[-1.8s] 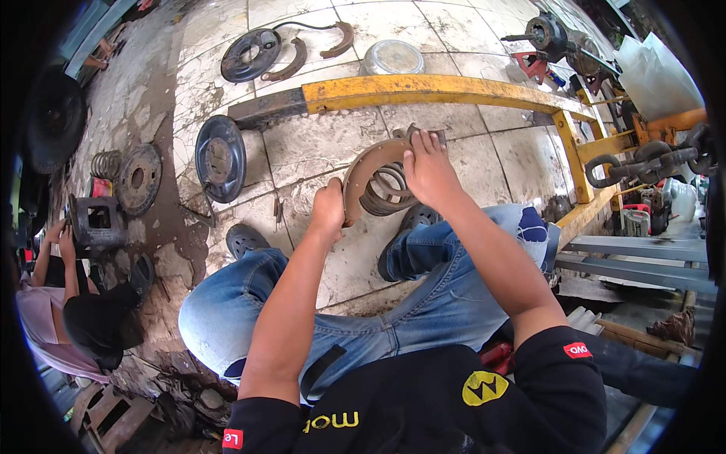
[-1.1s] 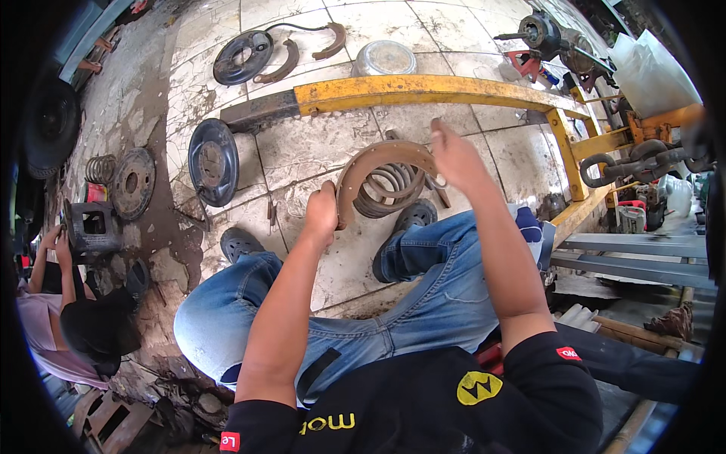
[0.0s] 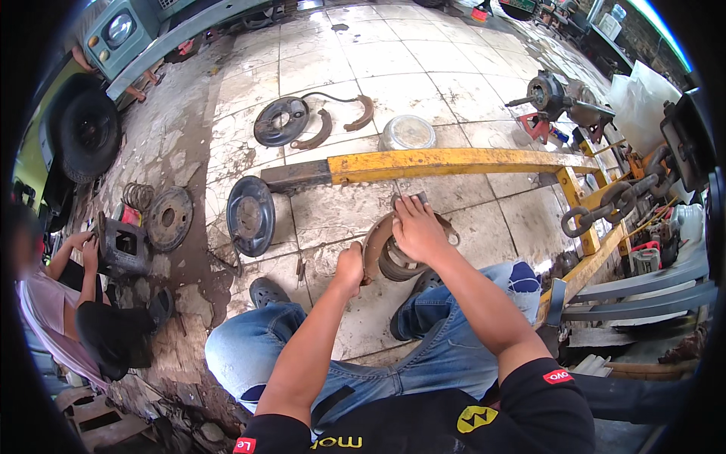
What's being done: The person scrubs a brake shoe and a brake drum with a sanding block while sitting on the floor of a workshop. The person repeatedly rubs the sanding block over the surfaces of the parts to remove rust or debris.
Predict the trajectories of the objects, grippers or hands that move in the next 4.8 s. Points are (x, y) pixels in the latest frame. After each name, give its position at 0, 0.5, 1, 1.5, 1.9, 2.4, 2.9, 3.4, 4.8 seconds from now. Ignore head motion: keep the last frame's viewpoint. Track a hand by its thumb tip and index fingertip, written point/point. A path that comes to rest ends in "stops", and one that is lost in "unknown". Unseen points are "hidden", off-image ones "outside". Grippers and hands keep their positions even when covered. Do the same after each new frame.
rusty curved brake shoe: (386, 226) (420, 217) (423, 220) (378, 240) (376, 240) (386, 229) (387, 227) (394, 210) (337, 238)
brown sanding pad: (411, 200) (386, 206) (378, 209) (395, 201) (401, 203) (414, 196) (418, 202) (463, 175) (435, 185)
left hand: (357, 241)/(369, 253) (360, 244)/(370, 255) (362, 240)/(375, 257) (363, 243)/(375, 255) (360, 242)/(374, 256) (364, 240)/(378, 256) (373, 231)/(384, 253) (353, 229)/(363, 242) (340, 278)/(329, 273)
right hand: (398, 220)/(401, 201) (381, 235)/(379, 212) (367, 236)/(367, 211) (384, 216)/(386, 196) (389, 217)/(394, 199) (407, 204)/(413, 190) (413, 207)/(416, 196) (476, 162)/(470, 169) (447, 181)/(443, 179)

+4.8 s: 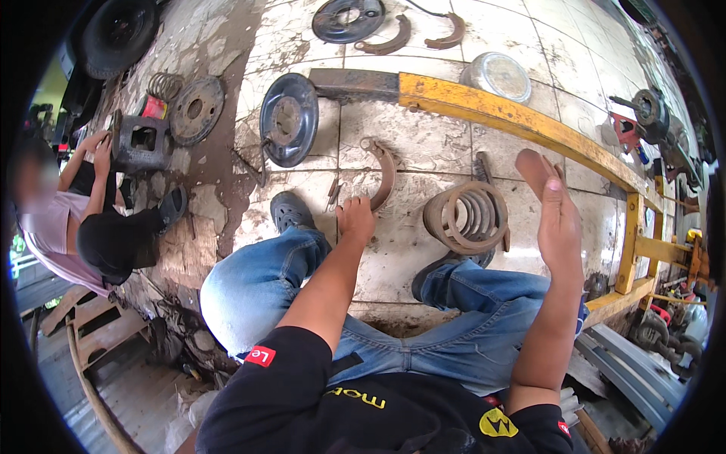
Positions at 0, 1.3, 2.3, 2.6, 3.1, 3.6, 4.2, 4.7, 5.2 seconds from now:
rusty curved brake shoe: (387, 176) (369, 262) (369, 262) (369, 262) (369, 262) (369, 262) hidden hidden hidden
brown sanding pad: (533, 169) (531, 165) (507, 199) (473, 207) (442, 180) (477, 185) (511, 190) (501, 165) (468, 200)
black brake backing plate with cable: (288, 119) (293, 112) (393, 134) (407, 117) (361, 97) (413, 132) (434, 182) stops
large rusty coil spring: (467, 218) (467, 218) (465, 213) (450, 213) (426, 216) (442, 187) stops
left hand: (375, 211)/(364, 202) (283, 153)/(291, 145) (367, 149)/(361, 91) (375, 126)/(377, 69) (273, 106)/(291, 97) (337, 151)/(349, 140) (375, 189)/(387, 184) (384, 188)/(389, 177) (371, 166)/(390, 166)
right hand: (554, 177)/(542, 163) (554, 165)/(539, 165) (511, 194)/(504, 203) (479, 201)/(478, 193) (446, 179)/(446, 167) (460, 192)/(460, 178) (526, 187)/(504, 177) (497, 184)/(501, 159) (439, 250)/(447, 208)

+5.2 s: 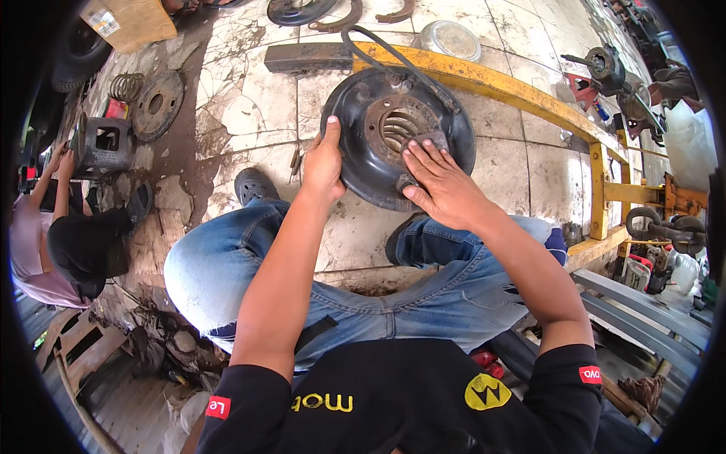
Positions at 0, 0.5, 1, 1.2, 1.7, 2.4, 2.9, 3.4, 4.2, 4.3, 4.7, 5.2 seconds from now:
brown sanding pad: (429, 140) (430, 143) (415, 147) (418, 141) (409, 134) (421, 146) (441, 129) (433, 117) (394, 109) (392, 108) (417, 103) (386, 113)
right hand: (407, 190)/(409, 152) (395, 189)/(411, 145) (389, 188)/(392, 152) (392, 182)/(392, 150) (391, 170)/(391, 139) (412, 180)/(411, 155) (421, 151)/(438, 123) (415, 139)/(432, 113) (381, 131)/(385, 111) (387, 129)/(389, 108) (400, 117)/(403, 98) (379, 138)/(378, 114)

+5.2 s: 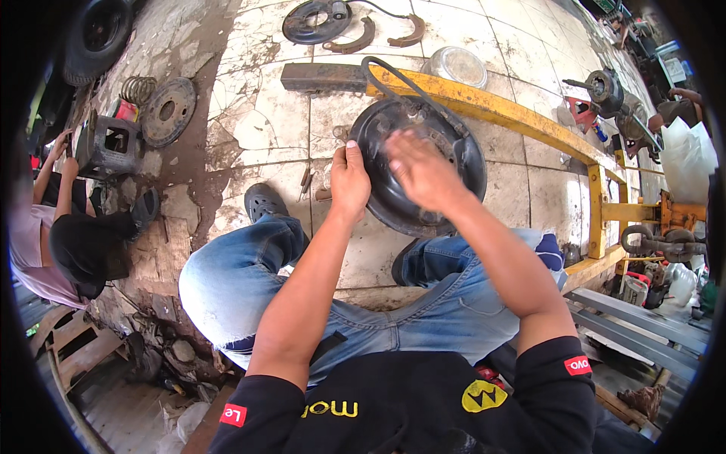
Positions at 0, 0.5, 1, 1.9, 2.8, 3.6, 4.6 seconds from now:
brown sanding pad: (400, 140) (394, 143) (418, 130) (402, 139) (401, 139) (432, 131) (438, 126)
right hand: (394, 163)/(393, 140) (392, 169)/(389, 148) (419, 144)/(425, 128) (390, 163)/(397, 139) (387, 164)/(394, 142) (415, 146)/(430, 125) (422, 144)/(428, 127)

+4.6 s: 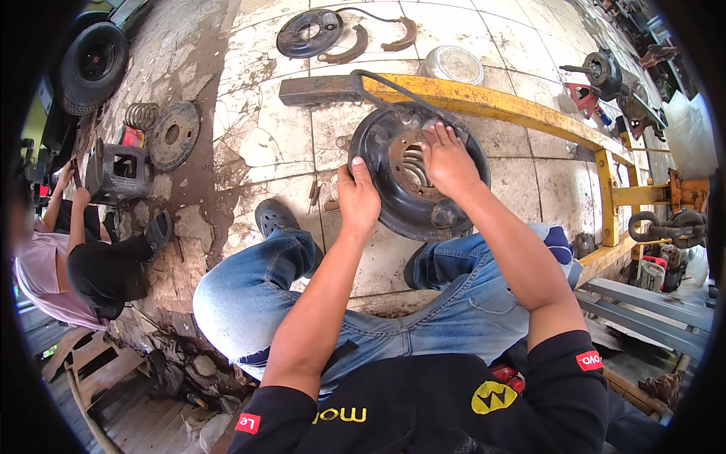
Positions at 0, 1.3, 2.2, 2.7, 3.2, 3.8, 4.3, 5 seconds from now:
brown sanding pad: (436, 128) (396, 146) (397, 158) (403, 161) (423, 176) (419, 179) (406, 166) (403, 177)
left hand: (356, 157)/(361, 163) (341, 160)/(343, 160) (345, 155)/(354, 154) (344, 156)/(355, 157) (348, 151)/(359, 152) (351, 150)/(362, 152) (350, 150)/(363, 152) (347, 152)/(357, 156)
right hand: (421, 148)/(426, 130) (398, 163)/(394, 143) (390, 199)/(391, 165) (390, 208)/(397, 165) (408, 223)/(413, 178) (405, 225)/(411, 184) (395, 204)/(399, 168) (391, 215)/(399, 176)

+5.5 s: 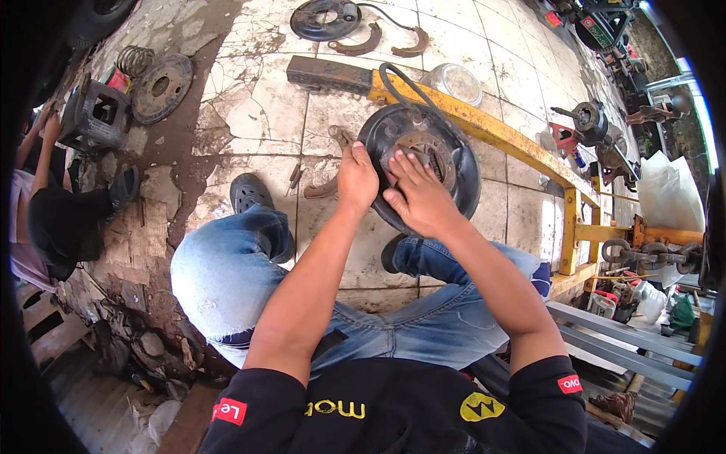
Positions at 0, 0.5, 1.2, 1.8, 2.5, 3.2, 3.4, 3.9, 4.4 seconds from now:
brown sanding pad: (402, 162) (414, 144) (405, 145) (429, 139) (394, 154) (423, 182) (431, 181) (408, 156) (406, 153)
right hand: (387, 192)/(395, 161) (393, 163)/(409, 138) (386, 178)/(402, 143) (397, 160)/(417, 136) (383, 174)/(406, 141) (418, 213)/(421, 187) (415, 217)/(416, 193) (387, 192)/(398, 159) (384, 191)/(396, 156)

